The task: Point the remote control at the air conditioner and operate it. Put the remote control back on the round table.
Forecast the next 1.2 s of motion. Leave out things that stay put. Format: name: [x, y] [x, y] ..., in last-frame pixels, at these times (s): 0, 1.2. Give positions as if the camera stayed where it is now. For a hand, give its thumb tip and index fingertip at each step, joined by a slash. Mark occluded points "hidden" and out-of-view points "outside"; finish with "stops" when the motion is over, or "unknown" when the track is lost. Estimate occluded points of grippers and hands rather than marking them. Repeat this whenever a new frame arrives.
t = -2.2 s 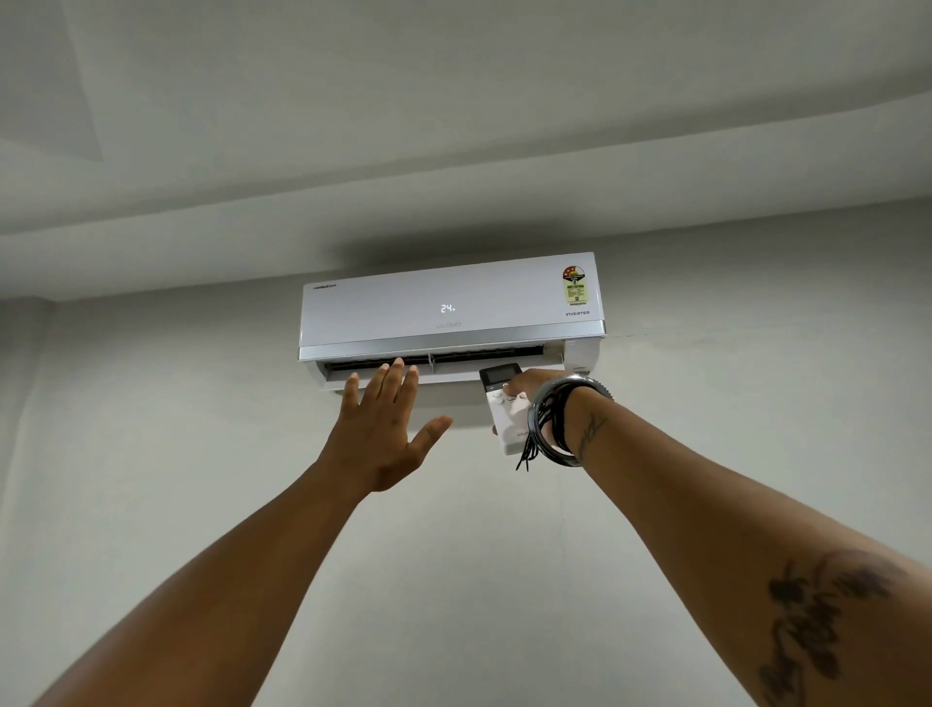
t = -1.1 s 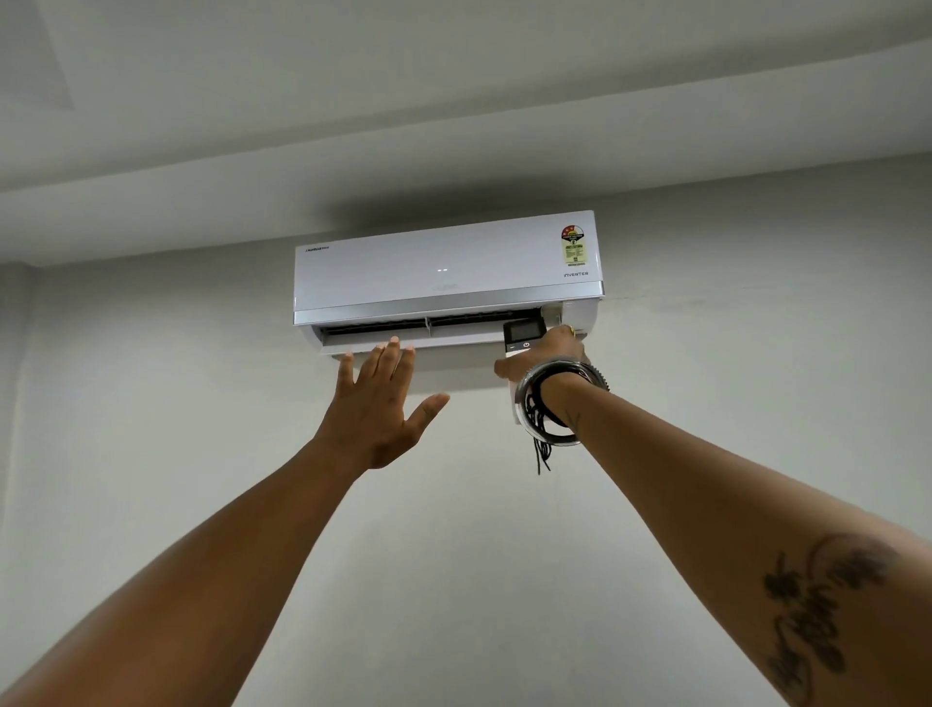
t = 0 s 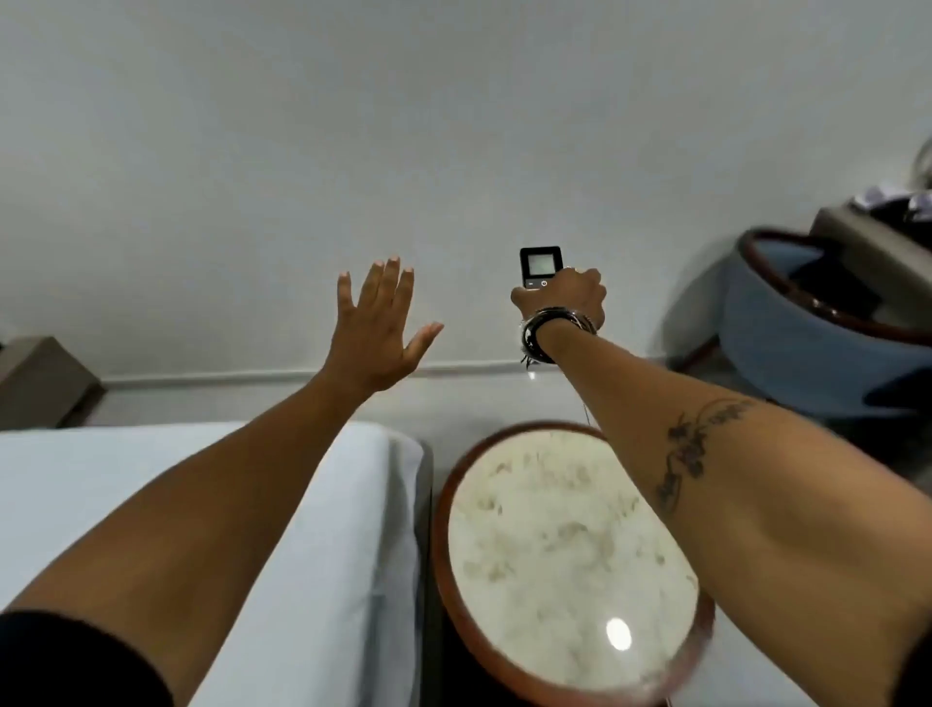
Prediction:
white remote control with black display: [543, 283] [545, 577]
left hand: [434, 327]/[406, 277] [484, 564]/[463, 529]
right hand: [523, 292]/[550, 292] [532, 586]/[552, 593]

